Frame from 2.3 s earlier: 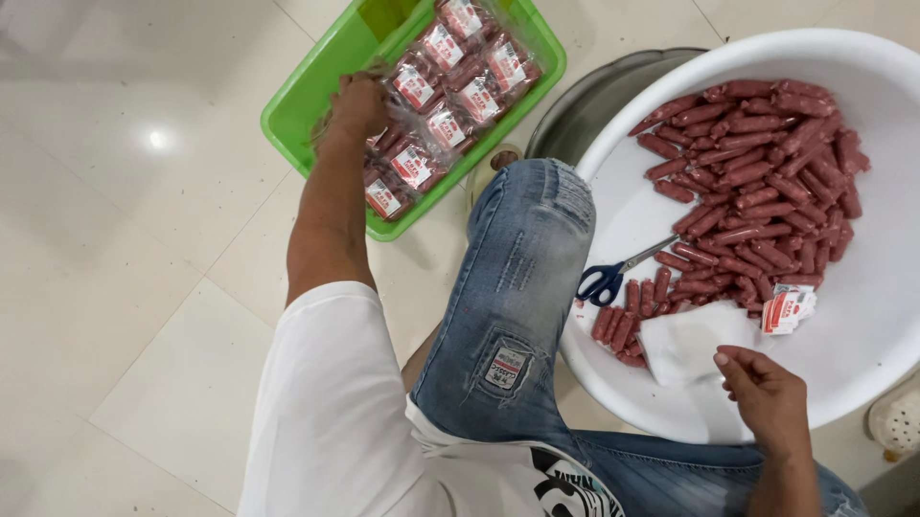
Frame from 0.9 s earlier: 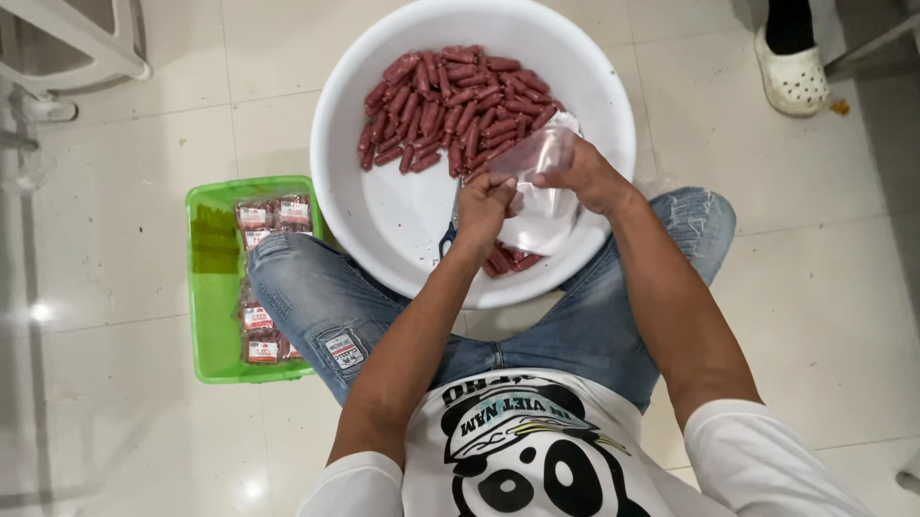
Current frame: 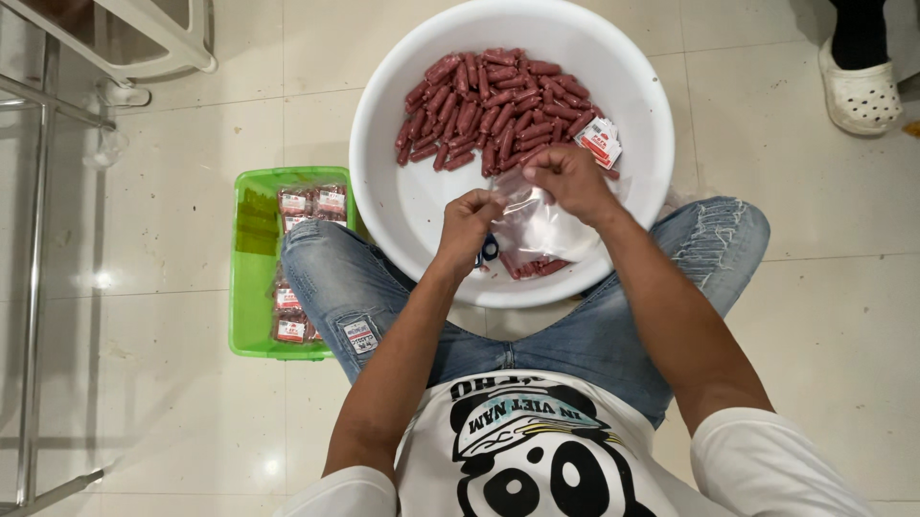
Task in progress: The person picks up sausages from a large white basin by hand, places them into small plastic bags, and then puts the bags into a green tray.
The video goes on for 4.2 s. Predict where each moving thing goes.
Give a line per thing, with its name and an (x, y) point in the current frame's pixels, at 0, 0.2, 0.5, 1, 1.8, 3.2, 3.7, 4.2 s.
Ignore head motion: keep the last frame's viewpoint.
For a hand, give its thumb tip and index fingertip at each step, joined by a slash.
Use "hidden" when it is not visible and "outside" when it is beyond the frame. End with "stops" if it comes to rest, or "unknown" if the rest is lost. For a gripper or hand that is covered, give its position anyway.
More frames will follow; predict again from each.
clear plastic bag: (526, 213) (523, 220) (521, 223) (498, 225) (506, 207) (544, 158) (394, 75) (359, 59)
left hand: (506, 200)/(506, 197) (495, 182)/(501, 178) (504, 180)/(507, 170) (493, 165)/(485, 175) (475, 193)/(468, 202) (503, 133)/(514, 130) (355, 56)/(357, 56) (307, 47)/(321, 36)
right hand: (523, 171)/(524, 170) (514, 186)/(506, 175) (500, 191)/(504, 197) (506, 201)/(496, 195) (516, 186)/(537, 192) (534, 148)/(550, 133) (476, 95)/(474, 101) (450, 175)/(451, 168)

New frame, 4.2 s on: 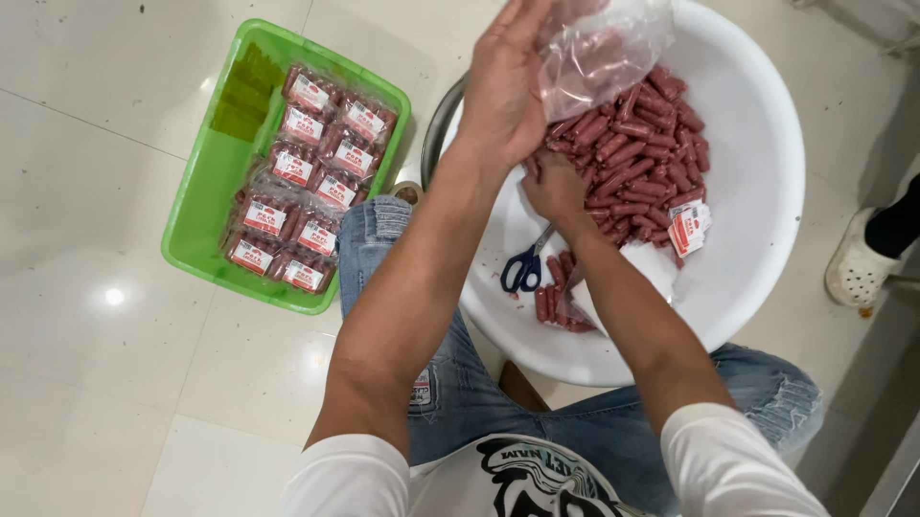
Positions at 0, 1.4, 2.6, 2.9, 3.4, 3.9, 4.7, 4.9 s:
clear plastic bag: (604, 55) (589, 37) (625, 132) (628, 135) (630, 132) (623, 121) (629, 138) (634, 140)
handful of red sausages: (549, 161) (566, 136) (735, 139) (735, 138) (718, 132) (736, 121) (685, 142) (635, 141)
left hand: outside outside (614, 102)/(631, 106) (621, 105)/(635, 109) (620, 93)/(651, 100) (623, 89)/(632, 81) (609, 88)/(628, 107) (614, 84)/(635, 107)
right hand: (531, 177)/(533, 167) (540, 102)/(581, 97) (787, 99)/(787, 88) (794, 101)/(795, 79) (778, 93)/(775, 54) (790, 84)/(769, 77) (733, 124)/(712, 127) (662, 130)/(668, 130)

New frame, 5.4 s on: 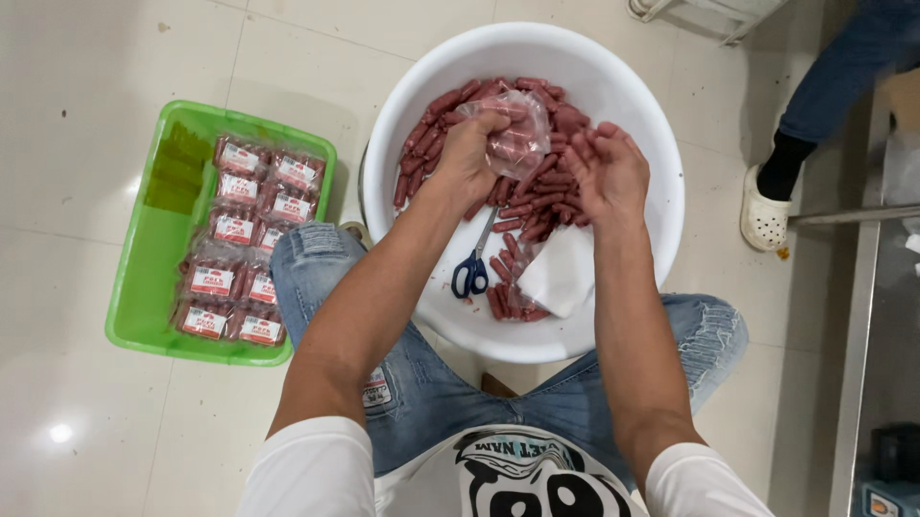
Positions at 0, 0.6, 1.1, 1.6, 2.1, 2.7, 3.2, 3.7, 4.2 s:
clear plastic bag: (515, 132) (462, 58) (502, 71) (518, 105) (516, 96) (507, 94) (473, 50) (486, 62) (525, 94)
handful of red sausages: (513, 136) (463, 67) (501, 88) hidden hidden hidden hidden hidden hidden
handful of red sausages: hidden (500, 139) (570, 75) (535, 94) hidden hidden hidden hidden hidden
handful of red sausages: hidden hidden hidden hidden hidden hidden hidden (537, 153) (573, 84)
left hand: (514, 116)/(507, 115) (437, 40)/(453, 25) (485, 39)/(513, 31) (499, 68)/(514, 85) (520, 85)/(519, 65) (516, 84)/(508, 60) (480, 65)/(461, 43) (478, 70)/(473, 49) (511, 83)/(538, 67)
right hand: (596, 143)/(602, 128) (487, 169)/(490, 143) (576, 85)/(588, 63) (557, 77)/(545, 87) (549, 54)/(547, 57) (521, 46)/(515, 42) (508, 88)/(509, 94) (522, 154)/(533, 149) (585, 57)/(598, 82)

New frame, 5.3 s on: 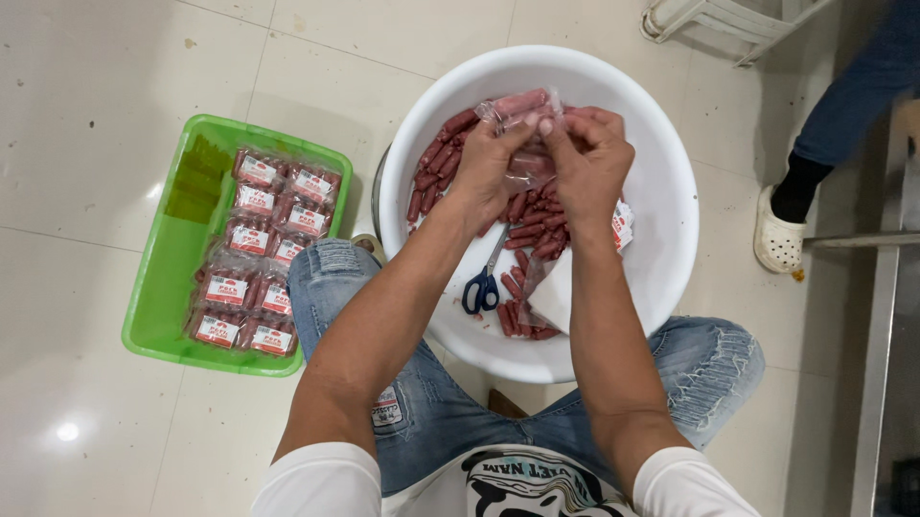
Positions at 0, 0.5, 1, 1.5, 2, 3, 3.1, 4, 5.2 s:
clear plastic bag: (525, 136) (551, 170) (551, 263) (635, 318) (627, 345) (595, 265) (593, 258) (574, 238) (545, 137)
left hand: (539, 114)/(532, 106) (567, 154)/(561, 143) (565, 237)/(560, 223) (611, 304)/(601, 286) (626, 313)/(627, 309) (581, 232)/(581, 220) (576, 228)/(575, 221) (549, 216)/(559, 208) (523, 119)/(524, 118)
right hand: (544, 121)/(554, 122) (564, 158)/(577, 150) (571, 240)/(565, 243) (667, 306)/(658, 318) (622, 332)/(634, 325) (664, 265)/(637, 254) (642, 271)/(628, 238) (672, 182)/(659, 192) (615, 225)/(625, 209)

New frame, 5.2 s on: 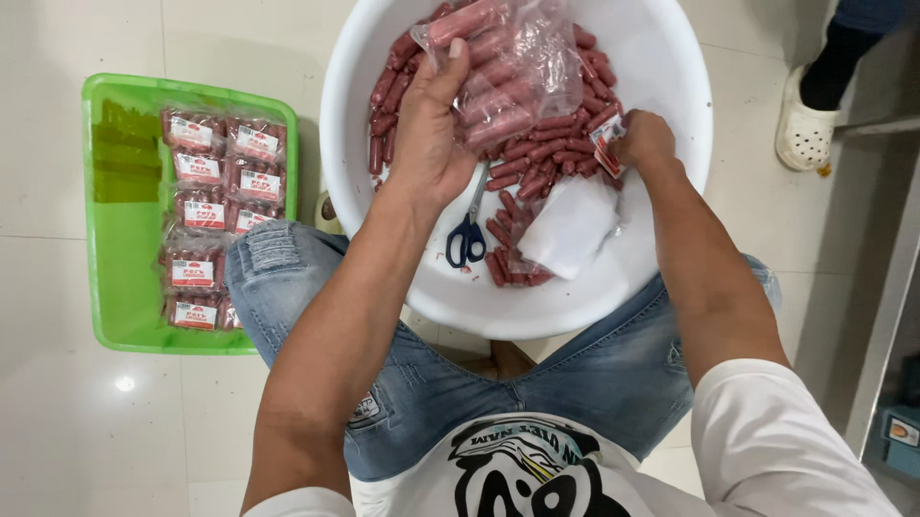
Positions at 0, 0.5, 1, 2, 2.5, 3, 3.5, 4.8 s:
clear plastic bag: (503, 69) (522, 80) (546, 130) (549, 130) (552, 133) (569, 260) (566, 266) (127, 190)
red and white paper label: (609, 141) (632, 118) (616, 128) (545, 143) (524, 155) (581, 317) (560, 314) hidden
left hand: (469, 48)/(473, 44) (481, 59)/(496, 51) (519, 97)/(533, 92) (561, 127)/(554, 105) (530, 122)/(527, 113) (572, 280)/(570, 243) (561, 276)/(567, 275) (109, 195)/(115, 192)
right hand: (613, 146)/(624, 125) (644, 114)/(661, 134) (625, 122)/(631, 137) (581, 107)/(577, 122) (650, 177)/(647, 189) (614, 262)/(620, 260) (578, 283)/(585, 255) (579, 243)/(583, 239)

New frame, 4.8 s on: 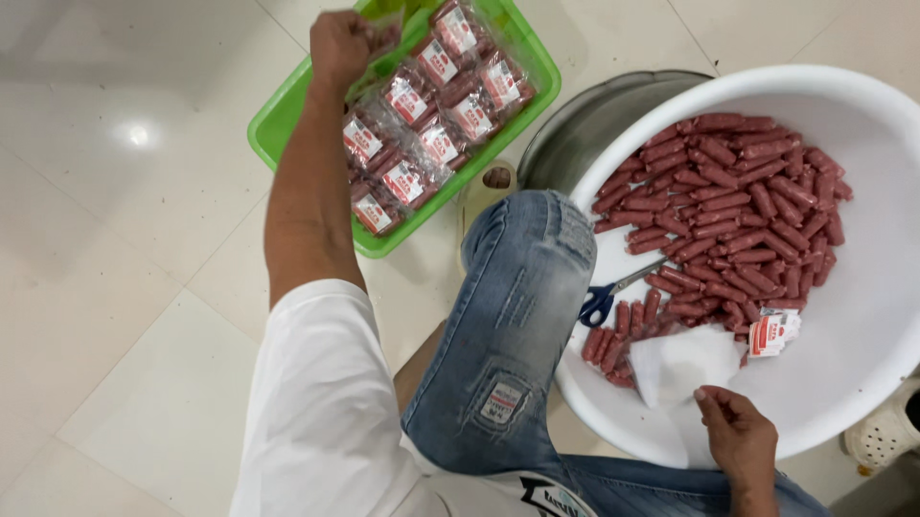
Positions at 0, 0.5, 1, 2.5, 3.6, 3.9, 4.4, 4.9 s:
clear plastic bag: (377, 39) (399, 52) (427, 60) stops
clear plastic bag: (683, 391) (678, 402) (679, 403) (688, 364) (732, 368) (735, 374) (755, 377) (752, 391)
left hand: (366, 33)/(373, 34) (382, 53)/(391, 57) (386, 19)/(392, 15) (657, 342)/(660, 308) (775, 347)/(776, 353) (806, 341)/(780, 357) (818, 334)/(790, 350) (819, 361)/(794, 389)
right hand: (701, 394)/(703, 391) (693, 399)/(696, 399) (697, 398)/(702, 394) (760, 395)/(784, 391) (791, 351)/(773, 349) (826, 353)/(788, 352) (849, 380)/(817, 377) (840, 369)/(801, 370)

